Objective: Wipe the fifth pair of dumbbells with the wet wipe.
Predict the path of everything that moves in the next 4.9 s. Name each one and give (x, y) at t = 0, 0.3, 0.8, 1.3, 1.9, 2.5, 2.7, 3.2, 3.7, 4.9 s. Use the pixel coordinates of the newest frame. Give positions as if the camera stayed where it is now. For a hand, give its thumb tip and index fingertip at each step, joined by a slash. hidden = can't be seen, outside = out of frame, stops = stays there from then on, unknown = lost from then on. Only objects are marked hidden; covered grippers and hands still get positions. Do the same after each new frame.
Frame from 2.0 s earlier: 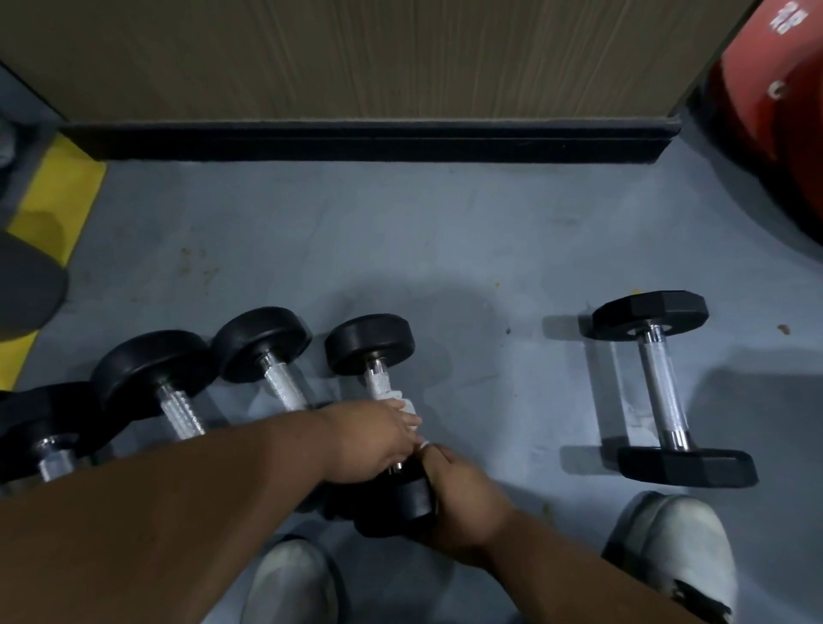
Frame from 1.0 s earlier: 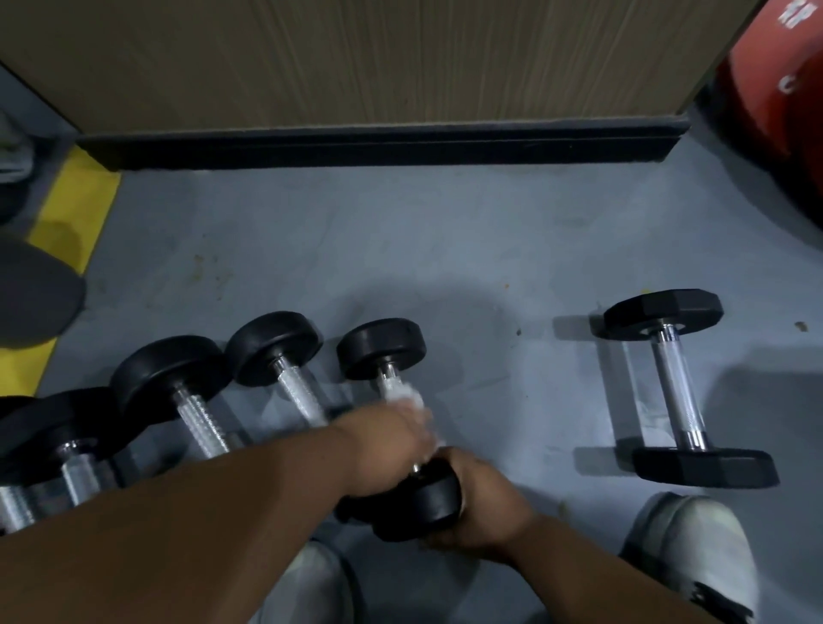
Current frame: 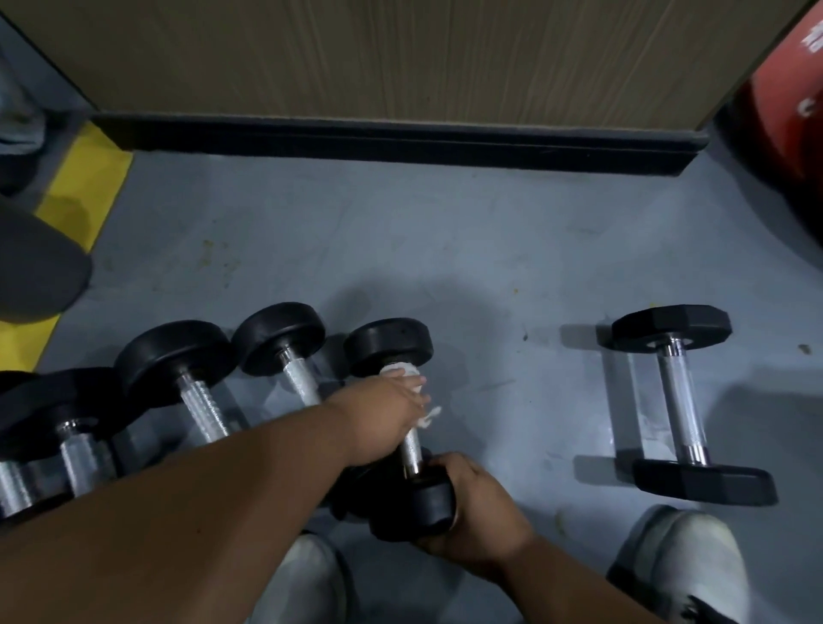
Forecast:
white wet wipe: (409, 386) (412, 383) (414, 388) (419, 426) (410, 400) (419, 419) (412, 388) (414, 412) (413, 414) (418, 406)
left hand: (422, 417)/(438, 401) (415, 408)/(431, 400) (427, 423)/(440, 414) (429, 480)/(428, 485) (408, 417)/(424, 409) (423, 461)/(424, 463) (424, 411)/(436, 403) (426, 453)/(433, 447) (428, 453)/(433, 452) (412, 421)/(423, 424)
right hand: (412, 539)/(420, 472) (409, 538)/(421, 476) (418, 544)/(430, 477) (425, 539)/(434, 474) (441, 520)/(444, 477) (424, 548)/(435, 491) (422, 547)/(432, 485) (438, 531)/(427, 481) (415, 550)/(424, 481) (428, 540)/(436, 477)

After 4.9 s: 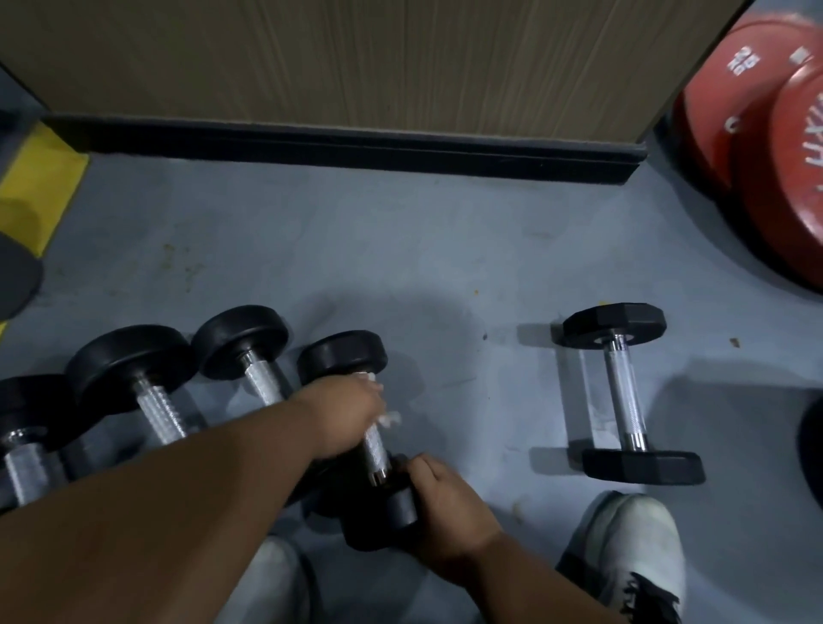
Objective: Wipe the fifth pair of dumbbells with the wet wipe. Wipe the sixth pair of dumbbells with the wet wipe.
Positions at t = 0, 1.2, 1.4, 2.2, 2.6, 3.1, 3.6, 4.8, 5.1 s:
white wet wipe: (381, 405) (400, 433) (404, 438) (680, 351) (637, 376) (614, 380) (607, 379) (603, 382) (589, 370)
small round-headed black dumbbell: (365, 434) (414, 409) stops
black dumbbell with faceted heads: (625, 392) (625, 392) (624, 391) (622, 396) (617, 393) (601, 395) (599, 394) (594, 398) (576, 396)
right hand: (388, 533)/(397, 473) (711, 510)/(708, 423) (654, 490)/(657, 456) (660, 481)/(658, 457) (657, 485)/(650, 454) (644, 496)/(632, 446) (657, 485)/(637, 453) (639, 484)/(627, 449) (623, 486)/(610, 461)

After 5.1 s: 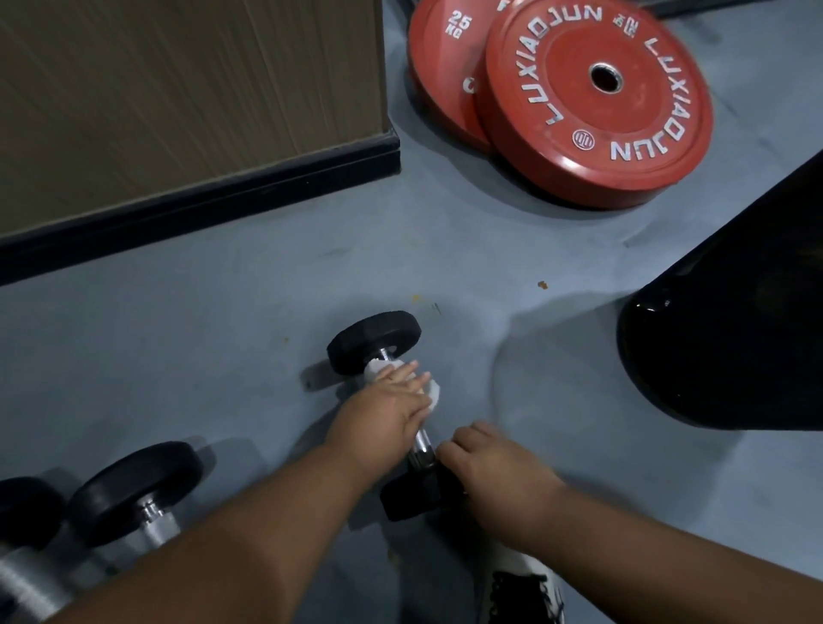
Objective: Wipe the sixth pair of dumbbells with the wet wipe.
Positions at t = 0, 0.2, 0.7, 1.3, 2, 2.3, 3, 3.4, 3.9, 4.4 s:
white wet wipe: (403, 382) (374, 396) (396, 399) (399, 381) (393, 405) (365, 387) (371, 410) (363, 389) (370, 406) (343, 412)
black dumbbell with faceted heads: (405, 412) (386, 422) (402, 414) (399, 414) (394, 415) (363, 430) (376, 424) (373, 425) (376, 427) (349, 437)
left hand: (426, 409)/(426, 416) (411, 431)/(421, 425) (423, 446)/(437, 439) (413, 400)/(423, 378) (422, 448)/(429, 445) (384, 405)/(392, 379) (402, 444)/(414, 430) (386, 416)/(397, 392) (388, 442)/(403, 420) (357, 459)/(374, 447)
right hand: (464, 490)/(447, 469) (444, 507)/(427, 478) (458, 494)/(441, 461) (448, 497)/(438, 466) (452, 504)/(441, 473) (425, 524)/(398, 485) (426, 506)/(401, 467) (435, 490)/(406, 461) (438, 495)/(411, 464) (422, 518)/(404, 492)

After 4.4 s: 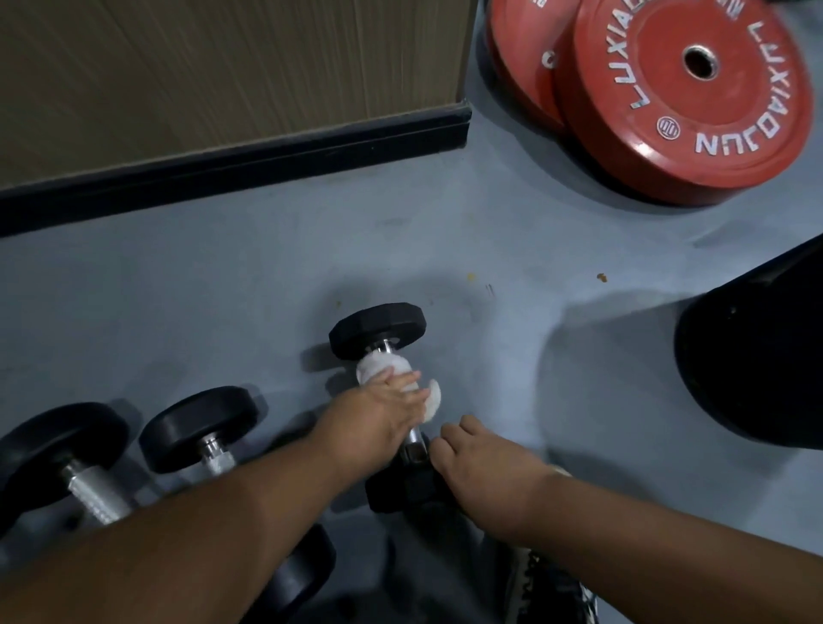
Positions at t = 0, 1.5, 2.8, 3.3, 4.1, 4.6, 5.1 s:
white wet wipe: (396, 380) (403, 401) (375, 389) (379, 407) (368, 388) (371, 386) (349, 395)
black dumbbell with faceted heads: (400, 404) (399, 404) (378, 409) (375, 408) (369, 414) (370, 412) (342, 420)
left hand: (408, 425)/(424, 417) (419, 458)/(425, 459) (391, 435)/(404, 433) (385, 463)/(408, 453) (377, 425)/(393, 420) (390, 421)/(404, 411) (352, 448)/(372, 439)
right hand: (467, 490)/(450, 464) (454, 478)/(434, 449) (431, 481)/(416, 459) (429, 480)/(411, 457) (409, 497)/(408, 471) (419, 498)/(418, 467) (406, 495)/(389, 469)

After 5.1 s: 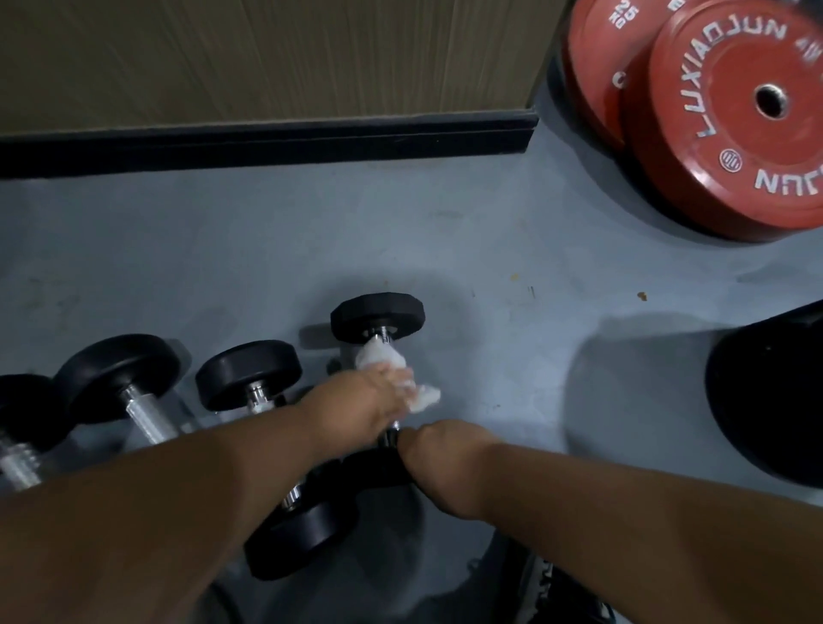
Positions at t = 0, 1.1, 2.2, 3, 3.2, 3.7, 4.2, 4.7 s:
white wet wipe: (390, 368) (399, 371) (412, 361) (404, 369) (392, 399) (390, 391) stops
left hand: (387, 417)/(406, 412) (390, 386)/(412, 363) (376, 359)/(419, 339) (374, 367)/(417, 344) (369, 436)/(403, 407) (377, 435)/(402, 421) (368, 433)/(392, 422) (372, 437)/(397, 428)
right hand: (437, 466)/(422, 441) (433, 455)/(409, 428) (425, 469)/(414, 432) (424, 468)/(414, 433) (424, 469)/(415, 433) (431, 460)/(415, 438) (451, 502)/(438, 464) (425, 459)/(401, 424)

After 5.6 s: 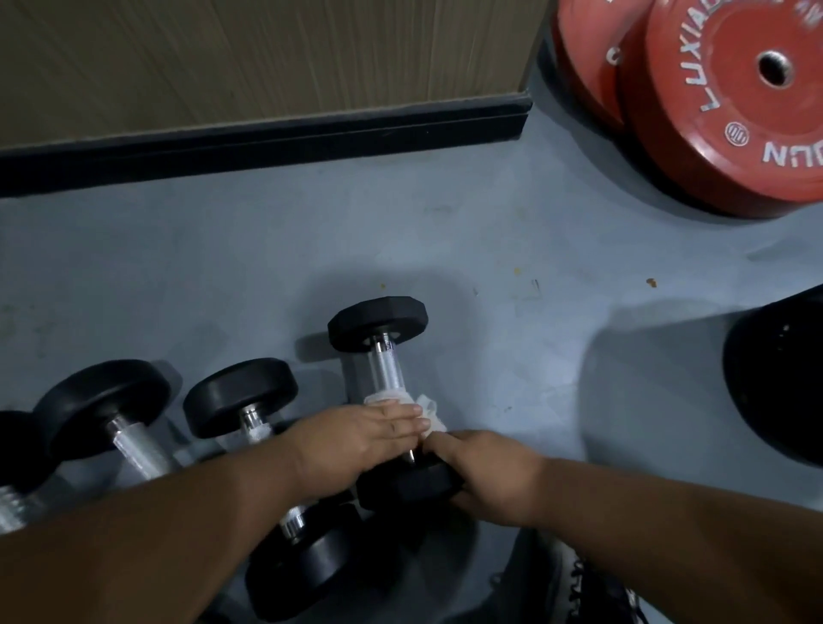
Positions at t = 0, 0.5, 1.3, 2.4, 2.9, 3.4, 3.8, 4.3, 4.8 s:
white wet wipe: (408, 408) (394, 391) (384, 397) (392, 419) (392, 415) (388, 414) (378, 390) (374, 400) (377, 413)
black dumbbell with faceted heads: (392, 399) (388, 397) (377, 401) (377, 400) (377, 401) (377, 399) (375, 400) (364, 407) (365, 408)
left hand: (389, 448)/(421, 438) (387, 425)/(413, 418) (381, 444)/(405, 437) (374, 458)/(411, 454) (377, 455)/(416, 444) (375, 456)/(413, 451) (369, 430)/(403, 416) (356, 438)/(390, 423) (376, 457)/(409, 447)
right hand: (448, 488)/(427, 451) (449, 468)/(426, 441) (431, 465)/(406, 438) (449, 485)/(433, 451) (445, 487)/(430, 447) (441, 482)/(423, 446) (446, 481)/(428, 446) (437, 461)/(417, 448) (433, 460)/(415, 442)

